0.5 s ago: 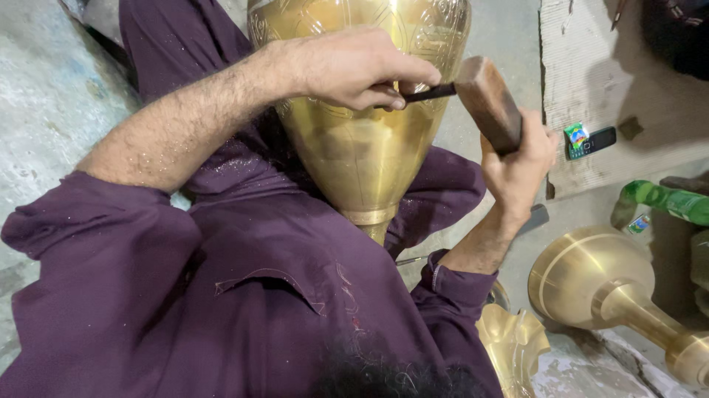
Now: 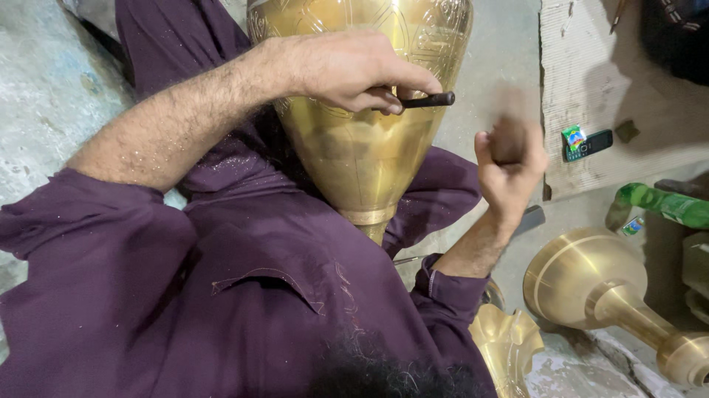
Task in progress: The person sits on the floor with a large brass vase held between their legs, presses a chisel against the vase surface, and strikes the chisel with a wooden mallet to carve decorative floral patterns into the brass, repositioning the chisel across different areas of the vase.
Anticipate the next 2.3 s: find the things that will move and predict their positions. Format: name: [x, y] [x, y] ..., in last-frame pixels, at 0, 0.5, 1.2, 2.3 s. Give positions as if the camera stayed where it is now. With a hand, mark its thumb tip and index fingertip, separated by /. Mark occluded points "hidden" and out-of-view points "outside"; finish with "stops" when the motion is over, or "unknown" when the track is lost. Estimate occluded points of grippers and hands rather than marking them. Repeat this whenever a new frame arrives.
dark metal chisel: [425, 102] [423, 105] [418, 112] [366, 23]
wooden mallet: [511, 130] [584, 154] [564, 150] [473, 48]
left hand: [396, 115]/[437, 92] [393, 120]/[436, 100] [388, 124]/[432, 109] [367, 52]/outside
right hand: [480, 135]/[501, 126] [488, 138]/[509, 131] [478, 142]/[500, 134] [490, 80]/[515, 59]

